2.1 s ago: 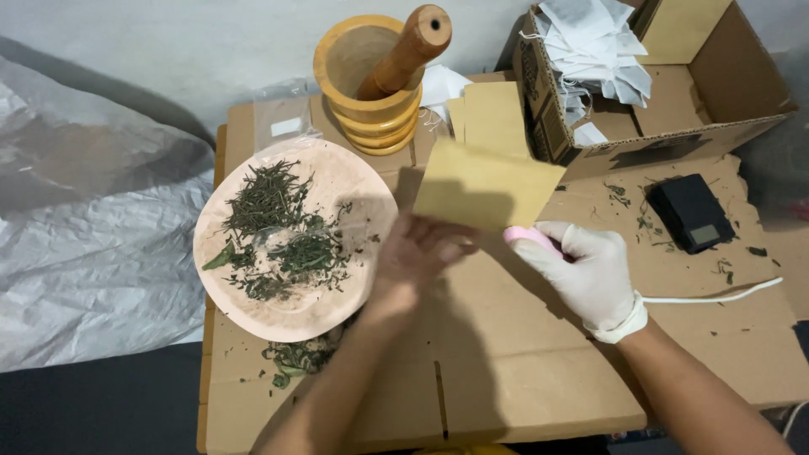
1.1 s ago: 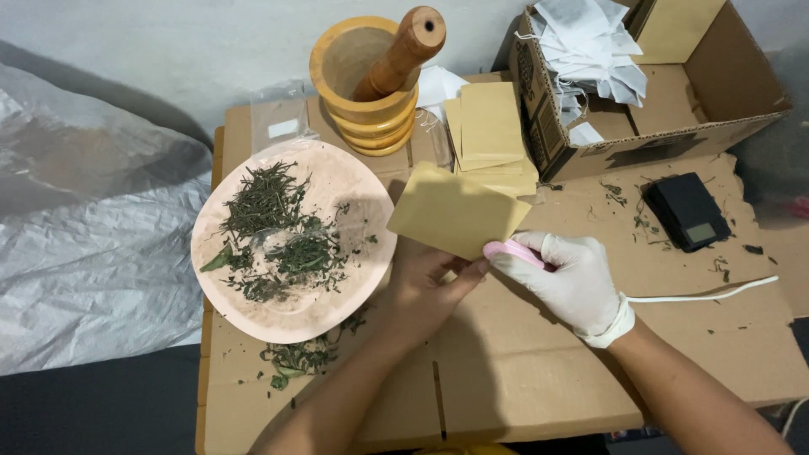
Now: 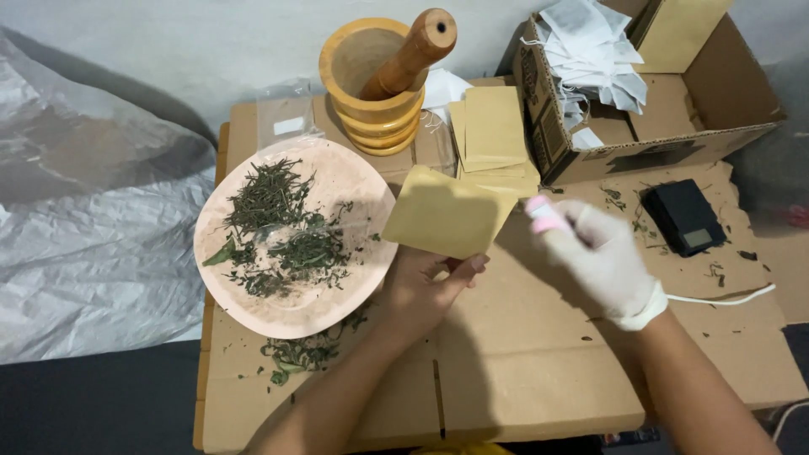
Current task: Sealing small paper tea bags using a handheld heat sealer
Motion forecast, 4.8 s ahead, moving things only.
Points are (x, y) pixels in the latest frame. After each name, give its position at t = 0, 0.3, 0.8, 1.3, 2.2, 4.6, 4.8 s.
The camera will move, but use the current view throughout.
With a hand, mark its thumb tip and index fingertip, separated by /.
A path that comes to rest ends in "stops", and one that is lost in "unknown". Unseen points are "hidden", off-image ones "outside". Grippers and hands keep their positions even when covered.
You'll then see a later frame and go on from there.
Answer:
tan kraft paper pouch: (449, 212) (456, 227) (457, 220) (457, 212) (443, 227) hidden (442, 301)
pink handheld heat sealer: (547, 219) (516, 259) (520, 245) (531, 229) (516, 236) (500, 251) (498, 273)
left hand: (480, 261)/(480, 275) (482, 265)/(486, 276) (488, 272)/(483, 294) (486, 274)/(479, 297) (484, 270)/(478, 274) unknown
right hand: (545, 226)/(535, 227) (498, 268)/(509, 258) (505, 243)/(513, 248) (514, 227)/(517, 231) (498, 242)/(529, 257) (476, 260)/(486, 235) (483, 280)/(481, 254)

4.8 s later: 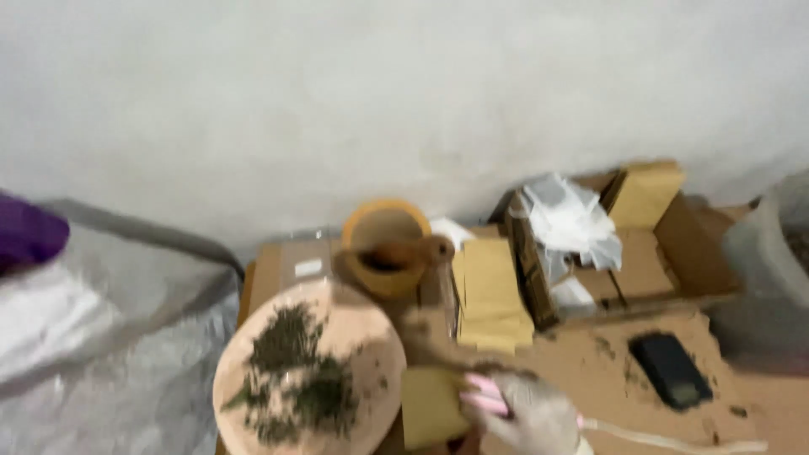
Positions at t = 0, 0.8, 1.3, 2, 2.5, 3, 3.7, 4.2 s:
tan kraft paper pouch: (435, 406) (447, 364) (439, 385) (429, 379) (407, 360) (405, 354) (388, 358) (389, 352)
pink handheld heat sealer: (487, 396) (493, 359) (486, 361) (477, 350) (469, 350) (479, 362) (463, 348) (471, 350)
left hand: (485, 447)/(480, 424) (449, 386)/(475, 372) (463, 400)/(458, 387) (484, 403)/(462, 425) (452, 376)/(445, 372) (449, 375)/(442, 357) (438, 375)/(438, 361) (442, 374)/(442, 363)
right hand: (472, 401)/(472, 374) (476, 373)/(495, 351) (466, 373)/(485, 347) (455, 371)/(477, 334) (452, 370)/(479, 349) (454, 378)/(484, 347) (448, 372)/(471, 340) (447, 373)/(466, 334)

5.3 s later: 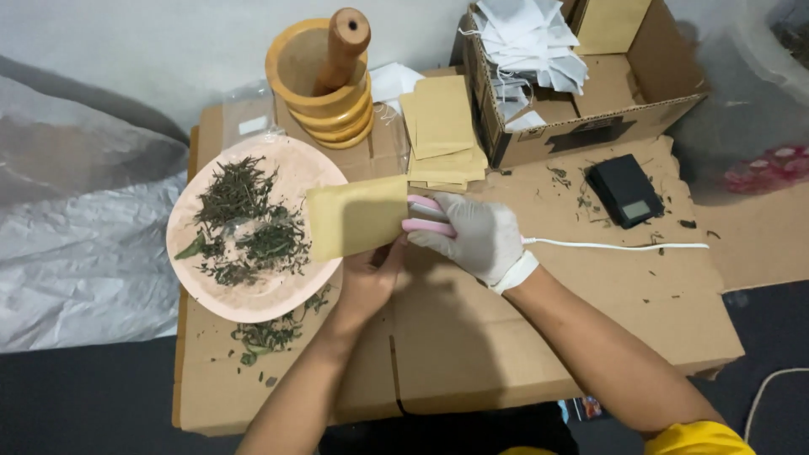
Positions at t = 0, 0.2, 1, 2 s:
tan kraft paper pouch: (358, 217) (363, 215) (386, 232) (379, 237)
pink handheld heat sealer: (429, 216) (432, 216) (440, 238) (432, 247)
left hand: (410, 233)/(413, 222) (410, 231)/(415, 242) (427, 240)/(421, 240) (408, 254)/(411, 258)
right hand: (406, 243)/(420, 207) (408, 237)/(423, 203) (426, 249)/(444, 235) (417, 259)/(443, 246)

